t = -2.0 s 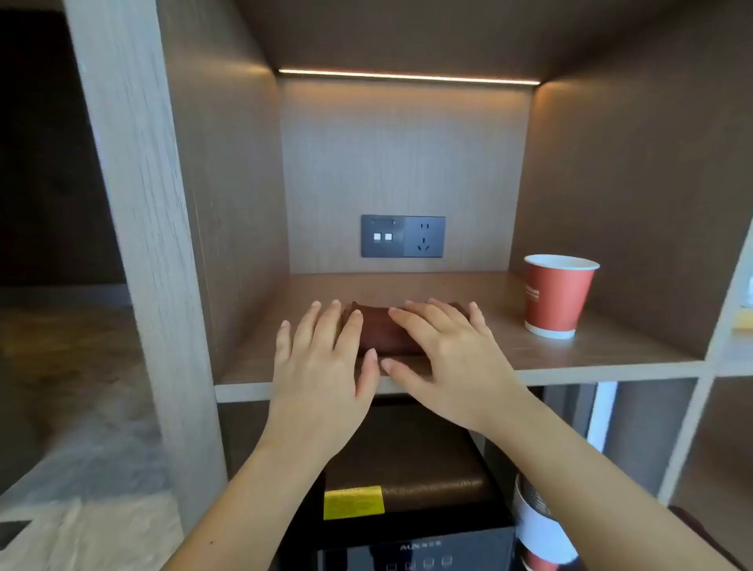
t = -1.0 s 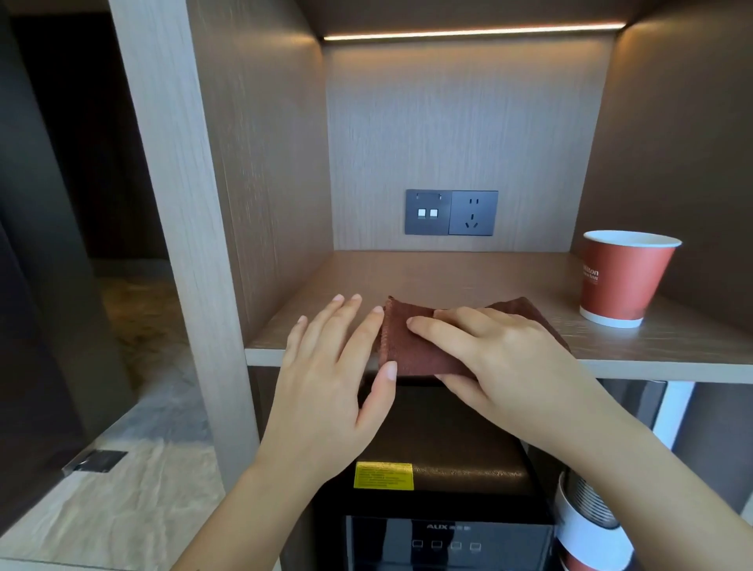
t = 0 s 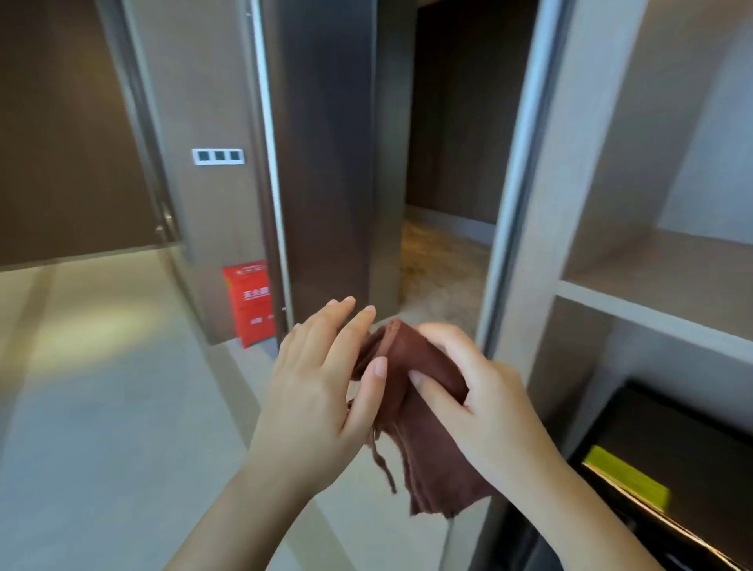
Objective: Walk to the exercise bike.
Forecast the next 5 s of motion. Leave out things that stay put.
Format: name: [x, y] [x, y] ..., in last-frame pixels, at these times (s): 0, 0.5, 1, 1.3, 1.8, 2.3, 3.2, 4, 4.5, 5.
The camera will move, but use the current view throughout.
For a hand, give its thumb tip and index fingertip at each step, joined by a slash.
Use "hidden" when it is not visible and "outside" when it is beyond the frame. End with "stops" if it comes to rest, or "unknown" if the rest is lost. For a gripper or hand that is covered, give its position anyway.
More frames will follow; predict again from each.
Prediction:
brown rag: [426, 421] outside outside outside outside hidden hidden hidden hidden hidden
left hand: [374, 353]/[367, 312] outside outside outside outside unknown
right hand: [407, 375]/[401, 337] outside outside outside outside unknown

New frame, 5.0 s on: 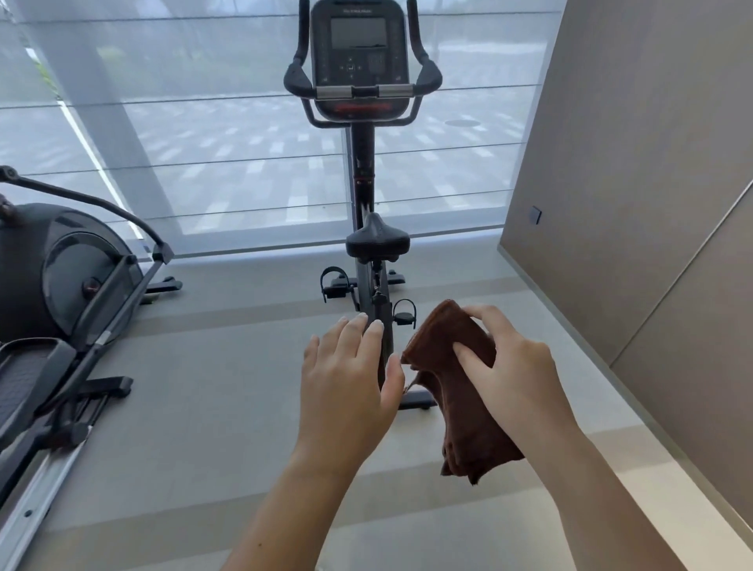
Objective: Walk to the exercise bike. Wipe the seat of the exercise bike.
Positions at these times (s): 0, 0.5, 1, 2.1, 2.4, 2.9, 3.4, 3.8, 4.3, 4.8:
brown rag: [461, 392] [359, 264] [379, 221] [382, 217] [383, 222] [378, 228] [384, 231] [400, 239] [403, 233] [402, 239]
left hand: [387, 360]/[373, 329] [317, 242]/[311, 228] [351, 207]/[349, 198] [358, 228]/[358, 215] [358, 230]/[358, 216] [356, 230]/[355, 224] [367, 238]/[363, 228] [374, 237]/[370, 224] stops
right hand: [454, 339]/[453, 306] [359, 235]/[361, 217] [383, 202]/[386, 189] [382, 219]/[386, 210] [376, 224]/[382, 214] [374, 232]/[377, 220] [382, 236]/[382, 222] [389, 224]/[390, 218] [391, 223]/[387, 216] [395, 227]/[394, 220]

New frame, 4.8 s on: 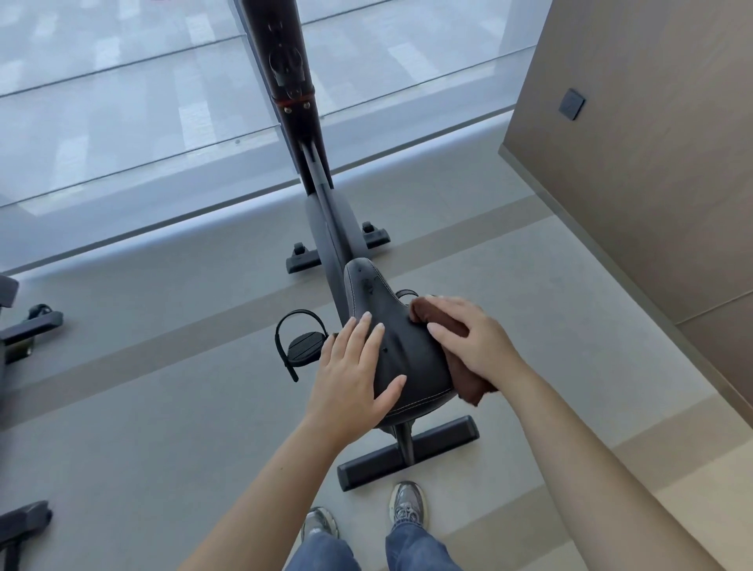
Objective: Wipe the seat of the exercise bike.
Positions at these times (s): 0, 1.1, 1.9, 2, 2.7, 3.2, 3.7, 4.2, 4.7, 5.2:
brown rag: [456, 359] [404, 351] [420, 351] [427, 348] [382, 353] [371, 348] [378, 322] [361, 286] [360, 284] [349, 290]
left hand: [400, 375]/[378, 327] [346, 405]/[340, 342] [318, 357]/[330, 309] [326, 350]/[337, 302] [349, 308]/[369, 271] [356, 300]/[385, 273] [352, 284]/[379, 254] [332, 259]/[352, 232] [313, 258]/[332, 233] [302, 259]/[323, 235]
right hand: [429, 325]/[421, 297] [381, 364]/[390, 332] [397, 305]/[418, 282] [404, 302]/[429, 280] [356, 344]/[394, 332] [353, 328]/[392, 322] [377, 284]/[407, 277] [352, 252]/[374, 247] [340, 255]/[366, 249] [331, 260]/[367, 245]

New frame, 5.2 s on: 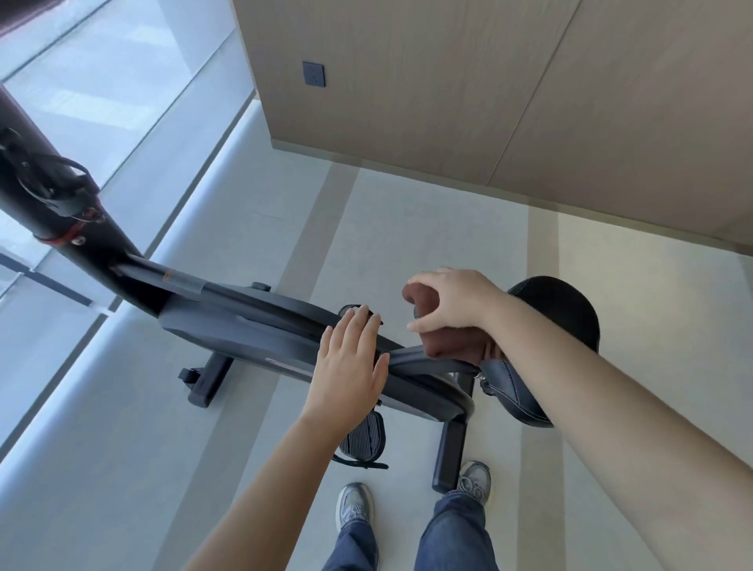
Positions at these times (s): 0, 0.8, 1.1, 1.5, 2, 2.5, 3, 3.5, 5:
brown rag: [449, 334] [459, 323] [476, 324] [538, 392] [543, 374] [538, 379] [523, 359] [519, 354] [512, 342]
left hand: [381, 354]/[372, 315] [405, 342]/[396, 302] [420, 351]/[414, 311] [469, 366]/[474, 324] [474, 355]/[485, 313] [481, 347]/[491, 309] [470, 335]/[485, 310] [470, 332]/[486, 312] [425, 316]/[436, 303]
right hand: [407, 327]/[407, 288] [440, 339]/[449, 287] [455, 331]/[450, 276] [512, 411]/[541, 355] [513, 374]/[547, 335] [516, 366]/[563, 342] [497, 336]/[520, 326] [498, 327]/[515, 316] [505, 330]/[513, 316]

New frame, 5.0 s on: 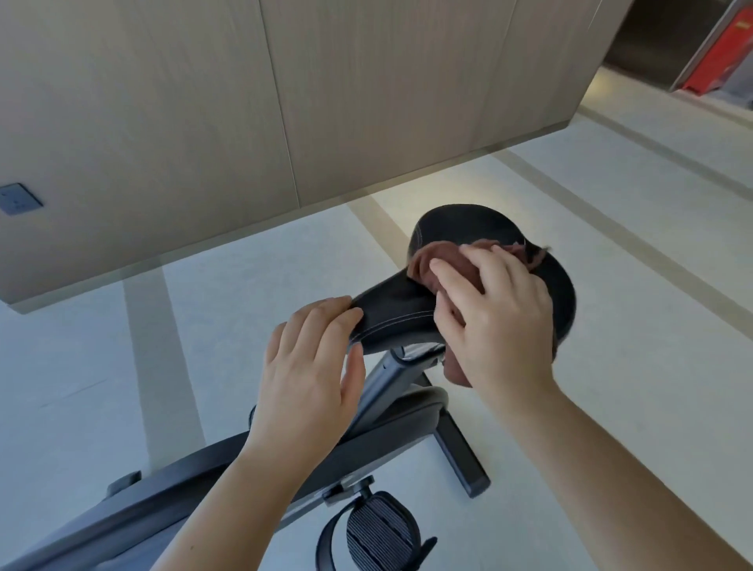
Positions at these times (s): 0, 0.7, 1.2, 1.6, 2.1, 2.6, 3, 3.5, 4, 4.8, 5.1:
brown rag: [461, 288] [557, 289] [563, 298] [567, 287] [558, 272] [539, 247] [483, 223] [474, 219] [463, 210] [450, 205] [431, 210]
left hand: [352, 339]/[351, 315] [534, 316]/[483, 274] [546, 297]/[476, 280] [545, 299]/[486, 276] [538, 271]/[489, 263] [526, 249]/[485, 252] [522, 250]/[485, 250] [521, 253]/[484, 255] [492, 226]/[464, 239] [492, 228]/[460, 240] [488, 230]/[459, 244]
right hand: [446, 282]/[438, 262] [548, 244]/[539, 214] [550, 264]/[541, 235] [552, 248]/[542, 219] [537, 234]/[529, 204] [522, 223]/[504, 197] [450, 193]/[433, 187] [440, 201]/[417, 198] [431, 200]/[419, 197] [429, 216]/[417, 220] [415, 228]/[407, 237]

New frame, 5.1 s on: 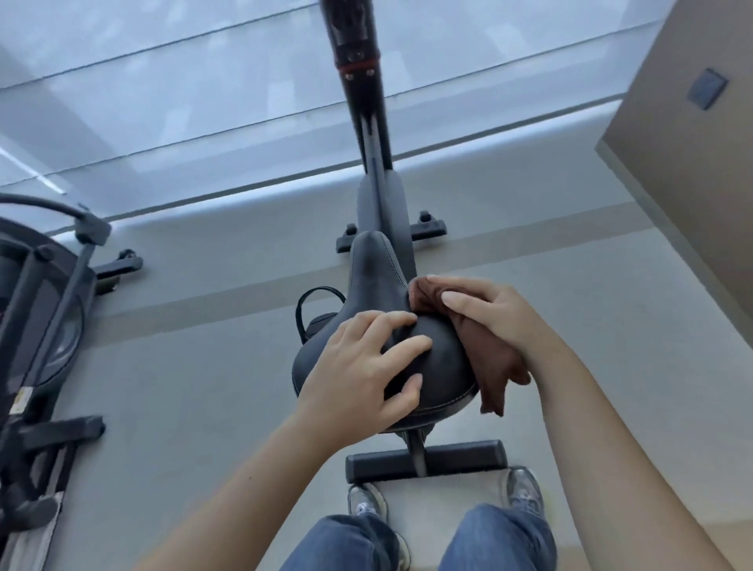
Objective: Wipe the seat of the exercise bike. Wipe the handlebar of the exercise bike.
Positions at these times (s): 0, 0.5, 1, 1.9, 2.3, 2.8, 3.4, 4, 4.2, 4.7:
brown rag: [476, 338] [466, 335] [446, 313] [421, 271] [491, 345] [545, 361] outside outside outside outside
left hand: [414, 370]/[416, 343] [437, 333]/[406, 314] [434, 333]/[402, 305] [436, 333]/[402, 305] [439, 338]/[402, 310] [427, 325]/[401, 298] outside outside outside outside
right hand: [440, 299]/[423, 281] [431, 309]/[414, 272] [410, 289]/[393, 253] [393, 248]/[374, 221] [455, 324]/[430, 292] [502, 317]/[488, 264] outside outside outside outside

